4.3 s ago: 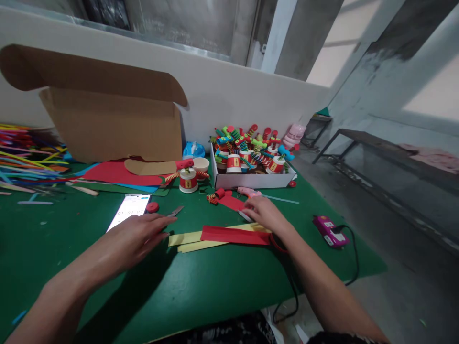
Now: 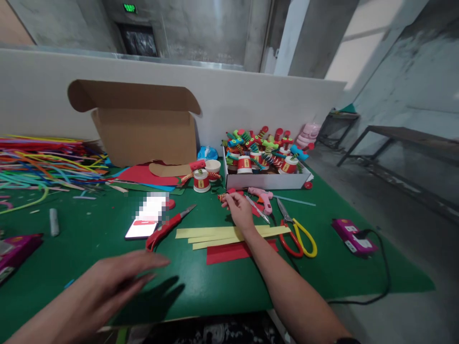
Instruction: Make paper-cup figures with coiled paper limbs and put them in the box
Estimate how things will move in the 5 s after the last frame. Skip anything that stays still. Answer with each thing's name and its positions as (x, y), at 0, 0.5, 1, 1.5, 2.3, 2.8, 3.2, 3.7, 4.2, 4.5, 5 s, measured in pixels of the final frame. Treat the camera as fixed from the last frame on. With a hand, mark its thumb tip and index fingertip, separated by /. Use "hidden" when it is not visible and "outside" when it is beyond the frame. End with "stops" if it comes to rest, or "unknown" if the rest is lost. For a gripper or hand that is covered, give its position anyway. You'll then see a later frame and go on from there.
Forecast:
small green paper piece: hidden hidden (222, 200) (221, 203) (222, 203) (219, 202) (222, 206) stops
left hand: (164, 254)/(179, 249) (210, 191)/(214, 191) (222, 192)/(217, 196) (226, 196)/(218, 200) (223, 196)/(218, 207) (221, 196)/(217, 204) (223, 202)/(218, 203) (220, 200)/(214, 205) (221, 205)/(216, 211) stops
right hand: (225, 195)/(222, 201) (223, 202)/(222, 210) (227, 192)/(225, 195) (221, 196)/(224, 200) (222, 196)/(222, 201) (218, 198)/(223, 201) (220, 200)/(224, 205) (225, 205)/(226, 209) (223, 208)/(223, 212) stops

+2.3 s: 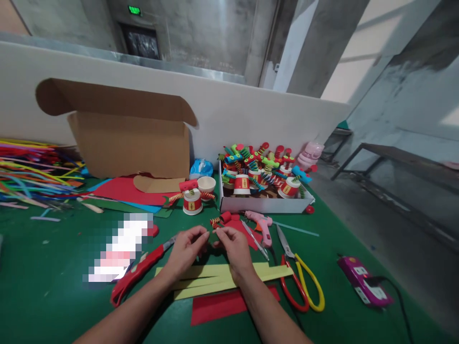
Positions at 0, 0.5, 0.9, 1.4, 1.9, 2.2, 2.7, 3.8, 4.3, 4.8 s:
small green paper piece: (213, 235) (210, 235) (214, 238) (213, 239) (211, 240) (212, 241) (211, 240) (210, 226) stops
left hand: (215, 231)/(208, 242) (213, 231)/(207, 238) (215, 237)/(209, 235) (212, 233)/(204, 238) (213, 239)/(206, 244) (211, 237)/(204, 243) (214, 237)/(208, 242) (207, 234)/(209, 239) (178, 203)/(178, 203) (174, 198)/(172, 187)
right hand: (214, 228)/(213, 233) (209, 233)/(214, 233) (212, 232)/(216, 237) (218, 235)/(218, 240) (214, 240)/(214, 245) (215, 239)/(215, 244) (215, 239)/(213, 244) (223, 224)/(220, 228) (218, 227)/(217, 237) (215, 229)/(215, 240)

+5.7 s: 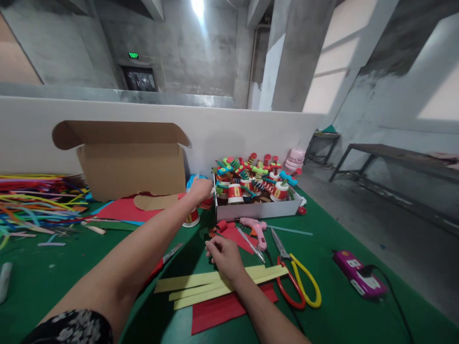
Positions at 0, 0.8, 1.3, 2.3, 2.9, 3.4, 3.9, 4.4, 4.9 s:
red-handled scissors: (159, 266) (159, 266) (159, 266) (159, 266) (151, 268) (165, 245) (165, 244) (150, 253) (150, 253)
left hand: (210, 194)/(210, 192) (206, 179)/(204, 182) unknown

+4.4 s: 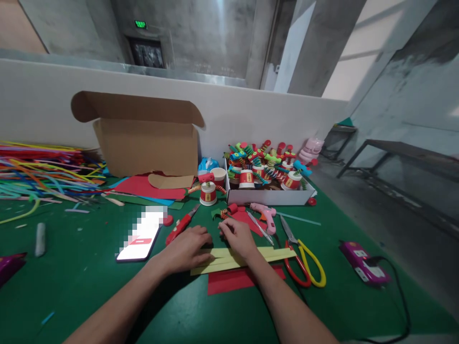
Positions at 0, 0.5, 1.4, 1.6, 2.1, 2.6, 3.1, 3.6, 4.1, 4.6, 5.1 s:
single yellow paper strip: (224, 252) (226, 254) (230, 222) (223, 226) (207, 231) (212, 224) (228, 215) (232, 206) (242, 200) (247, 208) (239, 204)
left hand: (212, 255)/(211, 248) (211, 252)/(208, 256) (216, 236)/(205, 244) (213, 236)/(201, 246) (204, 238)/(191, 247) (210, 233)/(201, 243) (208, 231)/(196, 238) (203, 226)/(193, 233) (211, 230)/(203, 240) (218, 234)/(213, 239) (218, 235)/(211, 243)
right hand: (221, 223)/(219, 232) (220, 223)/(218, 232) (216, 224)/(216, 228) (224, 219)/(224, 224) (246, 203)/(246, 215) (222, 218)/(215, 223) (230, 212)/(231, 218) (235, 211)/(234, 208) (220, 222)/(214, 216) (220, 221)/(220, 222) (214, 225)/(216, 226)

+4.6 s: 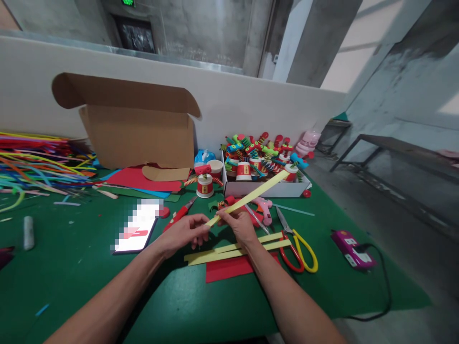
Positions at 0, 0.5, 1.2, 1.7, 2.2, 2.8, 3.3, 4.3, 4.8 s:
single yellow paper strip: (245, 199) (237, 196) (235, 202) (234, 205) (231, 207) (228, 208) (225, 210) (235, 205) (231, 210)
left hand: (216, 224)/(211, 230) (216, 225)/(209, 234) (215, 225)/(209, 236) (211, 226)/(205, 237) (208, 227)/(201, 238) (205, 225)/(197, 237) (203, 225)/(195, 235) (215, 225)/(203, 237) (210, 227)/(200, 239)
right hand: (218, 212)/(218, 214) (212, 216)/(214, 217) (213, 216)/(208, 214) (217, 214)/(213, 213) (229, 202)/(228, 207) (244, 195)/(242, 199) (260, 189)/(258, 191) (232, 201)/(232, 212) (251, 193)/(248, 200)

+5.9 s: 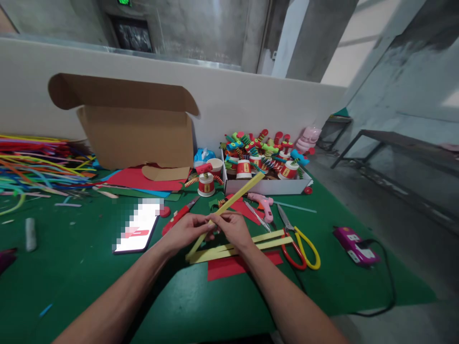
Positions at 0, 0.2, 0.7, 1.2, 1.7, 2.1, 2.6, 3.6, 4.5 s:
red paper strip: (238, 266) (238, 266) (238, 266) (238, 266) (219, 219) (216, 238) stops
single yellow paper strip: (223, 210) (225, 207) (248, 196) (256, 194) (244, 206) (238, 213) (231, 211) (211, 217) (199, 234)
bunch of yellow paper strips: (235, 249) (235, 249) (235, 249) (239, 249) (221, 204) (219, 199) (225, 213) (223, 217) (206, 248)
left hand: (219, 225)/(213, 237) (217, 227)/(211, 240) (214, 230)/(208, 240) (209, 265)/(208, 261) (205, 221)/(196, 224) (198, 206)/(189, 209) (217, 219)/(208, 230) (216, 222)/(210, 229) (210, 217)/(216, 229)
right hand: (208, 213)/(207, 224) (214, 208)/(211, 218) (232, 196)/(233, 216) (251, 187)/(250, 197) (239, 195)/(237, 203) (232, 198)/(230, 210) (219, 205)/(214, 216) (217, 206)/(205, 211) (196, 245)/(192, 257)

